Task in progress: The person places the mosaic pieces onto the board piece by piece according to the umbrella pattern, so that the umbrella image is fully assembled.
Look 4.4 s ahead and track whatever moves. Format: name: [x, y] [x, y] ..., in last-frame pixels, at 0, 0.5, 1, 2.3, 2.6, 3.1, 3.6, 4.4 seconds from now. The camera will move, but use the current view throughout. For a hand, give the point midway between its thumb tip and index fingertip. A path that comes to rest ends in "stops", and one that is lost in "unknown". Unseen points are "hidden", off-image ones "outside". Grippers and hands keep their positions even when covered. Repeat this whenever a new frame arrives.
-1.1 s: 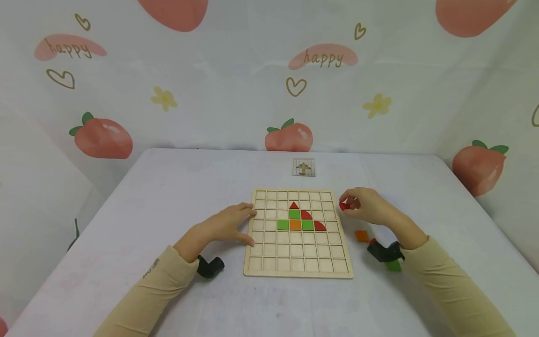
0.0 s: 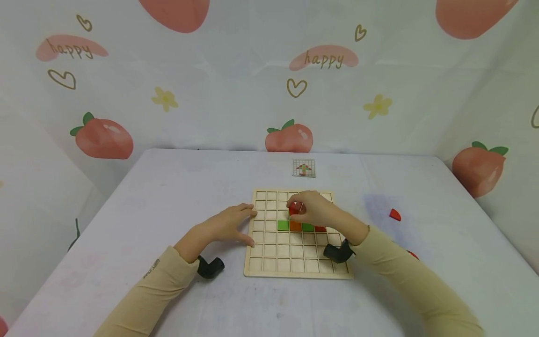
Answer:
red quarter-circle tile: [294, 210] [284, 212] stops
red quarter-circle tile: [395, 214] [395, 214] [395, 214] [395, 214] [395, 214] [395, 214] [394, 215] [377, 204]
right hand: [286, 215] [277, 216] [280, 215] [297, 207] [330, 204] [376, 205] [392, 214] [373, 209]

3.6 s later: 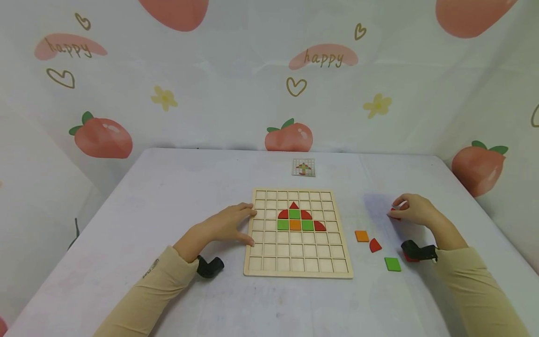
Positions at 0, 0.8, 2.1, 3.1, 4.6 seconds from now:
red quarter-circle tile: [394, 214] [377, 204] [308, 215] [272, 222] [271, 225]
right hand: [392, 213] [373, 208] [304, 220] [267, 226] [273, 222]

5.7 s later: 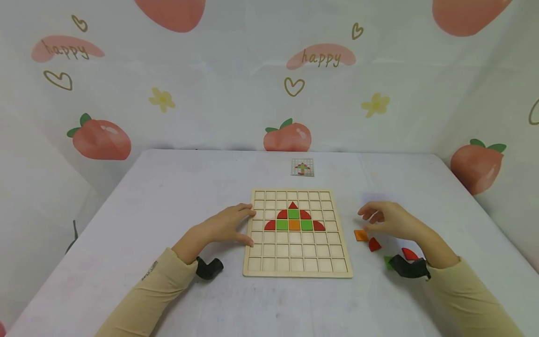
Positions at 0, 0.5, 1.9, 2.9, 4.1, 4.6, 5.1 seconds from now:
green square tile: [388, 262] [388, 262] [390, 260] [359, 241] [309, 239] [299, 238] [296, 237]
right hand: [360, 226] [364, 236] [387, 262] [355, 247] [305, 243] [295, 242] [291, 241]

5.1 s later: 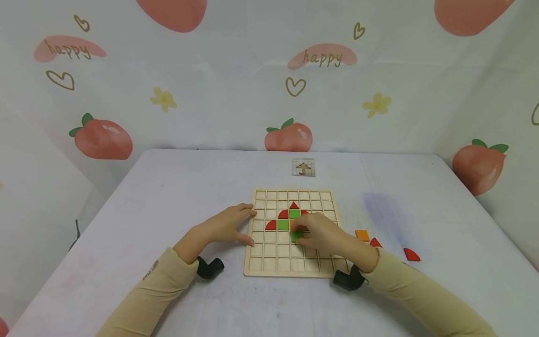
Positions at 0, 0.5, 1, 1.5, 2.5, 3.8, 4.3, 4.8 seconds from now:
orange square tile: [362, 235] [362, 235] [362, 235] [362, 235] [361, 235] [305, 250] [298, 250] [297, 249]
right hand: [292, 241] [292, 239] [325, 223] [358, 229] [361, 242] [305, 253] [297, 255] [297, 253]

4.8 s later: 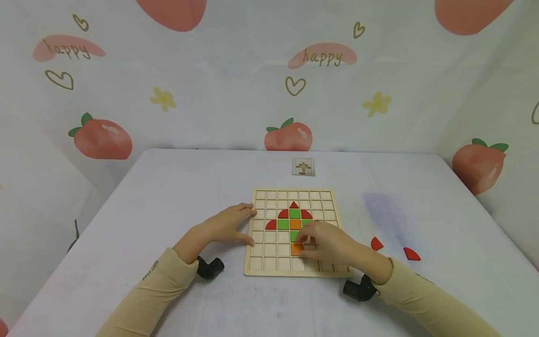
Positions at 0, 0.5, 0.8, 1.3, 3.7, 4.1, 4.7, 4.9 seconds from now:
red quarter-circle tile: [376, 243] [376, 243] [376, 243] [376, 243] [300, 265] stops
right hand: [297, 252] [333, 234] [361, 238] [372, 248] [298, 270] stops

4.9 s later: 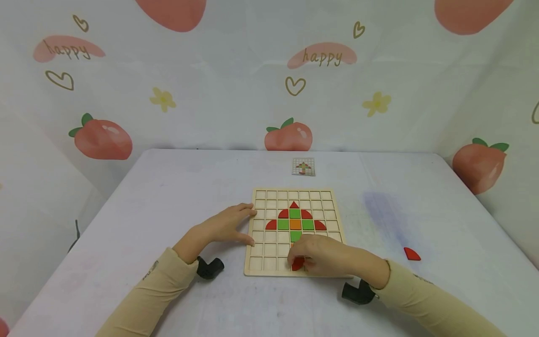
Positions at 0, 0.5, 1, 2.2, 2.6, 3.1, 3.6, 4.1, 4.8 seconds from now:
red quarter-circle tile: [412, 254] [412, 254] [412, 254] [381, 241] [345, 238] [312, 246] [293, 256] [287, 260] [285, 262]
right hand: [297, 267] [320, 246] [388, 245] [375, 246] [343, 245] [308, 256] [289, 264] [282, 267] [277, 264]

